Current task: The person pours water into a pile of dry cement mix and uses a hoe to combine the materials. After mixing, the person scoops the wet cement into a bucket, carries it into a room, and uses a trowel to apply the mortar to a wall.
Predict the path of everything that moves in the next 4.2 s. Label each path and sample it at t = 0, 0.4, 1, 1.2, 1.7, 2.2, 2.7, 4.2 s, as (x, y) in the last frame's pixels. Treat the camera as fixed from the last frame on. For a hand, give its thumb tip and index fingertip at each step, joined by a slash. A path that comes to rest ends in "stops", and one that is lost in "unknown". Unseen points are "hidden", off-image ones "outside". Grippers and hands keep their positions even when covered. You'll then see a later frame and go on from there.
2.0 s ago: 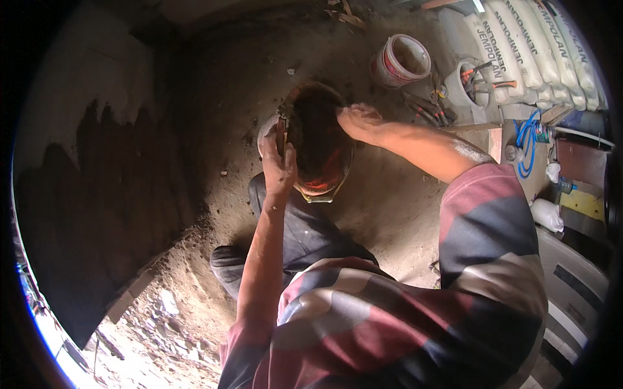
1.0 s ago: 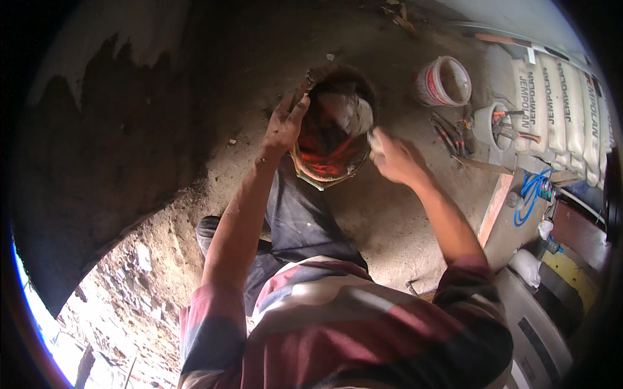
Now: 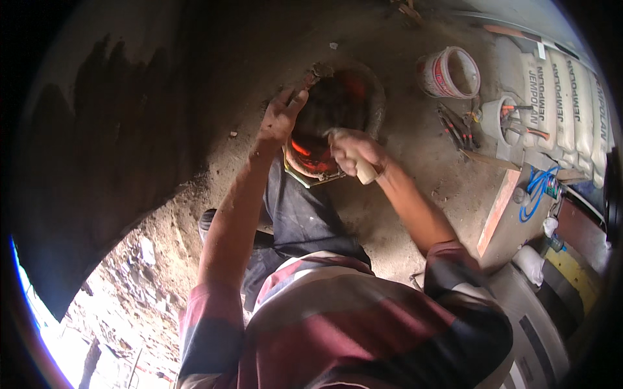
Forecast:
orange mortar bucket: (329, 123) (339, 123) (340, 124) (328, 120) (342, 128) (337, 130) (329, 124) (337, 134)
wooden-handled trowel: (343, 146) (360, 124) (365, 148) (338, 156) (351, 164) (368, 146) (351, 124) (387, 121)
left hand: (306, 95)/(309, 84) (321, 89)/(320, 77) (323, 97)/(323, 84) (307, 93)/(309, 83) (334, 102)/(334, 84) (323, 103)/(327, 88) (308, 96)/(309, 85) (332, 110)/(334, 96)
right hand: (335, 143)/(331, 149) (372, 131)/(370, 121) (361, 163)/(364, 159) (335, 149)/(332, 157) (346, 145)/(348, 155) (376, 154)/(375, 146) (351, 145)/(358, 142) (391, 129)/(396, 126)

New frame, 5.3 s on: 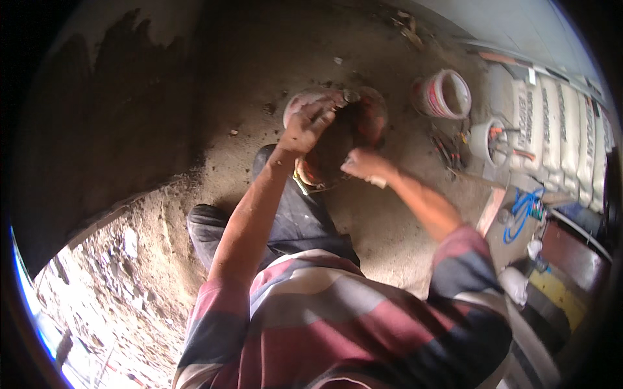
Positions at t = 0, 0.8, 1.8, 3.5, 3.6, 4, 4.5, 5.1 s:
orange mortar bucket: (337, 133) (338, 126) (360, 122) stops
wooden-handled trowel: (352, 167) (364, 151) (310, 68) (348, 149) (348, 151) (373, 136) (370, 137) (367, 125)
left hand: (338, 118)/(339, 100) (311, 126)/(310, 112) (223, 246)/(206, 229) (236, 257)/(218, 237) (236, 258)/(219, 236) (234, 246)/(222, 225) (233, 243)/(220, 223) (229, 252)/(213, 232)
right hand: (353, 166)/(358, 163) (361, 164)/(368, 167) (318, 48)/(307, 52) (342, 143)/(346, 154) (342, 146)/(346, 156) (368, 154)/(380, 140) (372, 141)/(364, 148) (220, 51)/(226, 50)

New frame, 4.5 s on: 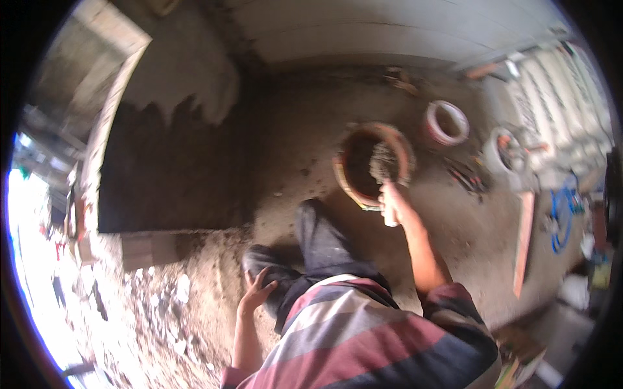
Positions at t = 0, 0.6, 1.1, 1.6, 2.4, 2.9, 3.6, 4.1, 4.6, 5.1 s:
orange mortar bucket: (373, 165) (373, 165) (373, 165) (375, 167) (371, 171) (371, 171) (371, 171) (372, 170) (391, 177) (373, 166)
wooden-handled trowel: (386, 177) (380, 167) (375, 157) (407, 158) (391, 195) (376, 156) (258, 186) (380, 184) (388, 216) (395, 194)
left hand: (277, 284)/(267, 268) (272, 292)/(259, 276) (278, 283)/(260, 270) (353, 178)/(348, 178) (304, 220)/(290, 201) (279, 266)/(263, 253) (281, 269)/(267, 256) (345, 184)/(340, 183) (369, 198)/(364, 181) (339, 186)/(333, 178)
right hand: (387, 179)/(383, 188) (262, 123)/(266, 123) (383, 166)/(387, 167) (411, 170)/(417, 165) (388, 203)/(393, 200) (382, 160)/(373, 163) (251, 210)/(253, 205) (389, 190)/(389, 186) (384, 209)/(388, 219) (388, 202)/(392, 207)

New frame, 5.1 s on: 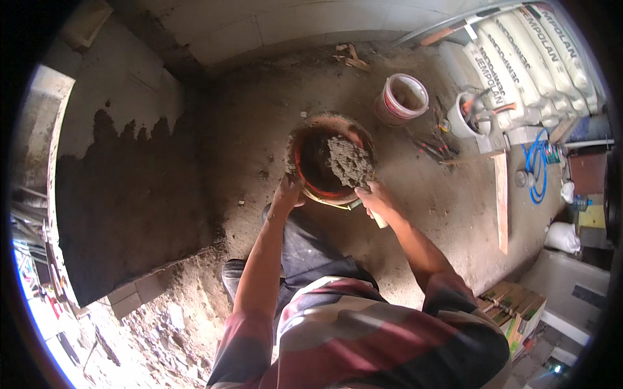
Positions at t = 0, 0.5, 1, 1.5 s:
wooden-handled trowel: (360, 179) (347, 167) (286, 78) (227, 194)
left hand: (301, 182)/(294, 174) (254, 283)/(237, 270) (257, 286)/(238, 279) (259, 284)/(247, 276)
right hand: (355, 189)/(360, 192) (347, 171)/(347, 179) (236, 86)/(262, 85) (231, 227)/(229, 217)

